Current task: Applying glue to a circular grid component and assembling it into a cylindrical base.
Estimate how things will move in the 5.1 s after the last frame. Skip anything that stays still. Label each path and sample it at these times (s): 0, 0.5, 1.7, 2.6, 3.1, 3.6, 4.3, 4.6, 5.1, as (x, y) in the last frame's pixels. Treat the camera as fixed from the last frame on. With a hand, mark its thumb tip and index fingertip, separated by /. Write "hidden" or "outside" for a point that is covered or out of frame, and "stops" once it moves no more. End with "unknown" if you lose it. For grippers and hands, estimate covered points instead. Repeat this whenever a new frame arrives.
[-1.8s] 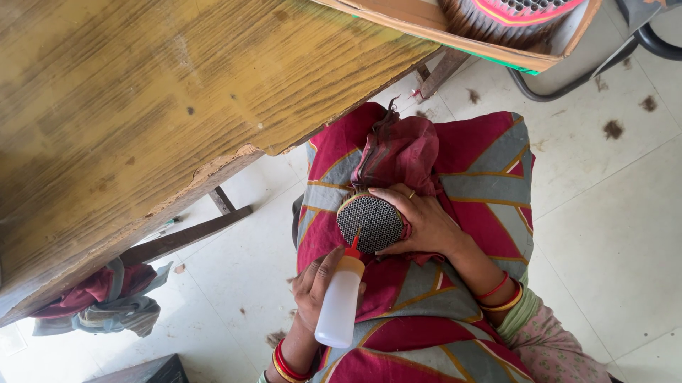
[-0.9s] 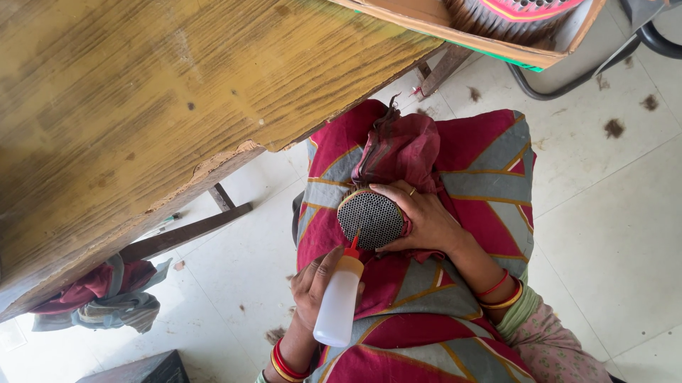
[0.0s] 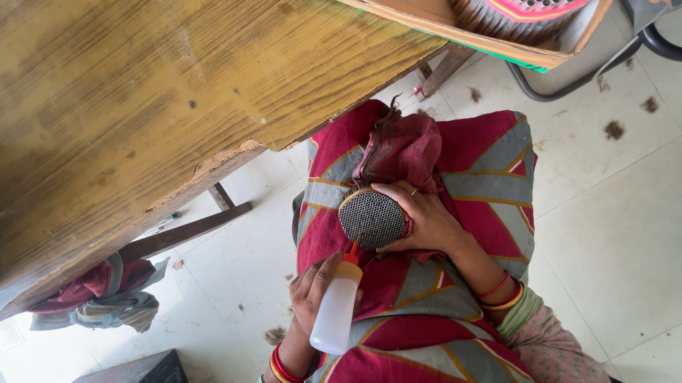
white squeeze glue bottle with red nozzle: (337, 307) (335, 308) (334, 306) (336, 311) (336, 314) (339, 313) (344, 306) (337, 301) (327, 272)
left hand: (361, 281)/(339, 252) (360, 283)/(336, 252) (360, 284)/(336, 253) (360, 288)/(336, 258) (360, 290)/(336, 259) (364, 288)/(340, 256) (367, 284)/(342, 251) (364, 283)/(341, 248) (356, 250)/(341, 235)

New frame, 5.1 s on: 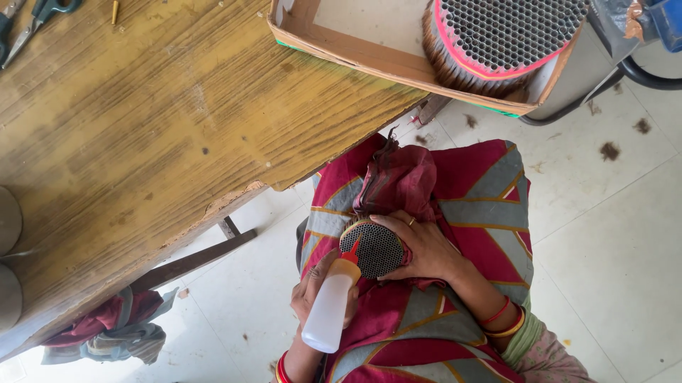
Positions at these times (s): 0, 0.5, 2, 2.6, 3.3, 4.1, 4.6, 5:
white squeeze glue bottle with red nozzle: (330, 305) (340, 304) (338, 314) (339, 313) (337, 314) (337, 318) stops
left hand: (358, 282)/(343, 267) (365, 282)/(340, 256) (365, 287)/(347, 271) (363, 290)/(342, 267) (361, 289)/(336, 261) (361, 294)/(337, 266) stops

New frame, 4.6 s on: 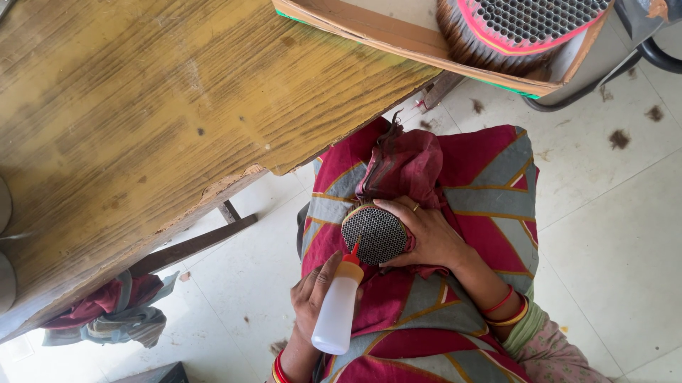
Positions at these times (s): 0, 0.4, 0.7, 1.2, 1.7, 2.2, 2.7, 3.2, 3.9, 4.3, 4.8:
white squeeze glue bottle with red nozzle: (338, 307) (337, 309) (336, 309) (335, 309) (333, 312) (340, 308) (324, 316) (332, 315) stops
left hand: (363, 284)/(339, 257) (363, 286)/(344, 265) (361, 285)/(339, 258) (360, 287)/(339, 259) (361, 288)/(339, 263) (364, 285)/(339, 254) (349, 293)/(334, 273) (356, 293)/(335, 266) (357, 292)/(335, 263) (356, 294)/(335, 264) (355, 297)/(335, 269)

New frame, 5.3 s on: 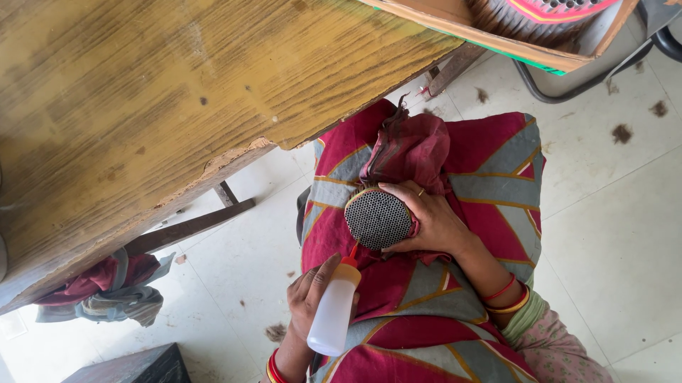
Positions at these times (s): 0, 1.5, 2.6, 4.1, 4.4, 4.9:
white squeeze glue bottle with red nozzle: (334, 310) (334, 271) (338, 277) (337, 280) (336, 283) (335, 285)
left hand: (357, 286)/(337, 257) (361, 246)/(346, 231) (365, 253)/(347, 232) (363, 257)/(346, 238) (363, 257)/(343, 234) (363, 260)/(341, 232)

